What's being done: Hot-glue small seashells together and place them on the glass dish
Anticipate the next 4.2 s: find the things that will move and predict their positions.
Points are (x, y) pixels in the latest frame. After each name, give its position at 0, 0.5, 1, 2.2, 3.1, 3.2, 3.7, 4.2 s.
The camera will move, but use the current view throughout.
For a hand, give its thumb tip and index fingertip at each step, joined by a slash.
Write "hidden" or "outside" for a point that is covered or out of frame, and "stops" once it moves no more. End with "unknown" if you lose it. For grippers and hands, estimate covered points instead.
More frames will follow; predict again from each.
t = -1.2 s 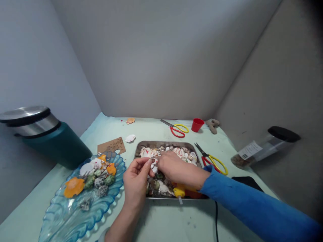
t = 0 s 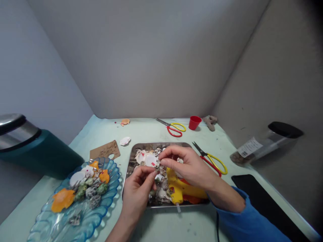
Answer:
small glued seashell cluster: (157, 169) (164, 174) (165, 178) (159, 168) stops
left hand: (158, 172)/(156, 173) (163, 178)/(162, 180) (164, 179)/(163, 181) (158, 173)/(155, 167) (158, 175)/(157, 169) (158, 175)/(157, 169) (157, 178)/(157, 168) (156, 177)/(157, 168)
right hand: (163, 161)/(160, 162) (165, 168)/(166, 172) (167, 175)/(167, 178) (163, 167)/(160, 167) (164, 170)/(159, 170) (165, 169)/(160, 169) (166, 169)/(162, 167) (165, 171)/(162, 170)

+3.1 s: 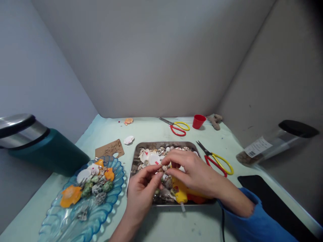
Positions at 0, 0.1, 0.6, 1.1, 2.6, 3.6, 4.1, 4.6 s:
left hand: (163, 174)/(161, 168) (162, 174)/(161, 168) (161, 177)/(161, 167) (161, 176)/(161, 167) (158, 167)/(158, 161) (162, 170)/(163, 166) (167, 173)/(162, 165) (166, 174)/(160, 167)
right hand: (169, 169)/(164, 169) (169, 168)/(164, 168) (171, 168)/(167, 166) (169, 170)/(166, 169) (171, 165)/(168, 170) (169, 165)/(166, 169) (172, 161)/(170, 167) (164, 165)/(165, 166)

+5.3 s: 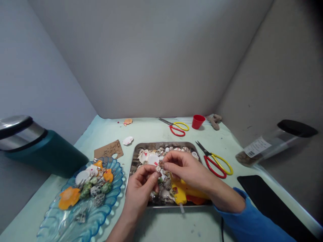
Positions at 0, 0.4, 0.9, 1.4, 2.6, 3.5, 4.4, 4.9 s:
small glued seashell cluster: (160, 168) (160, 167) (163, 169) (168, 175) (180, 185) (177, 184) (165, 173) (161, 170)
left hand: (160, 172)/(157, 172) (160, 172)/(157, 172) (163, 173)/(159, 173) (166, 177)/(164, 177) (173, 184)/(175, 184) (175, 189)/(176, 186) (163, 176)/(162, 173) (158, 168)/(157, 173)
right hand: (164, 166)/(165, 168) (168, 165)/(166, 167) (171, 163)/(168, 167) (180, 167)/(178, 172) (192, 182)/(188, 186) (187, 183)/(183, 182) (170, 171)/(165, 173) (169, 170)/(161, 168)

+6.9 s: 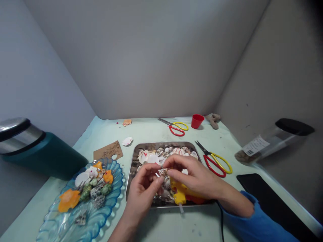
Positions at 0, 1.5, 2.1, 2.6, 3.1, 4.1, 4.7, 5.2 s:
right hand: (170, 171)/(165, 172) (169, 171)/(169, 176) (168, 176)/(168, 180) (169, 174)/(169, 179) (170, 172)/(171, 179) (170, 174)/(168, 176) (172, 172)/(169, 176) (170, 172)/(166, 173)

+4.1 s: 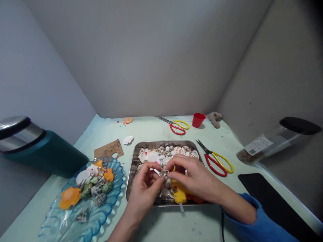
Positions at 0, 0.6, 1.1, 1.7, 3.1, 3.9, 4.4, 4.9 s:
small glued seashell cluster: (165, 173) (165, 174) (164, 173) (165, 171) (159, 168) (113, 164) (105, 168) (105, 168)
left hand: (166, 177)/(160, 170) (166, 177)/(162, 174) (167, 179)/(164, 172) (163, 176)/(160, 171) (159, 173)/(153, 171) (169, 192)/(173, 180) (168, 192)/(171, 187) (153, 170)/(152, 178)
right hand: (170, 173)/(168, 175) (173, 171)/(169, 175) (170, 171)/(166, 172) (173, 168)/(166, 171) (165, 173)/(161, 171) (112, 166)/(111, 166) (136, 160)/(133, 157) (209, 193)/(201, 186)

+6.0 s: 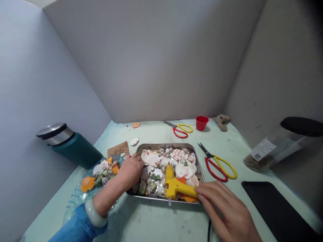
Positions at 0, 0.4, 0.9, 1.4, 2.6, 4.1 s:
yellow hot glue gun: (175, 186) (175, 186) (175, 186) (175, 186) (175, 186) (188, 169)
small seashell: hidden hidden hidden hidden (161, 169) (155, 165)
left hand: (140, 169)/(143, 170) (142, 177)/(142, 178) (148, 170)/(145, 170) (141, 170)/(144, 172) (160, 172)/(163, 176) (155, 162)/(154, 163)
right hand: (204, 199)/(197, 192) (204, 199)/(197, 192) (204, 197)/(197, 191) (204, 196)/(197, 191) (174, 177)/(166, 172) (176, 178)/(176, 174)

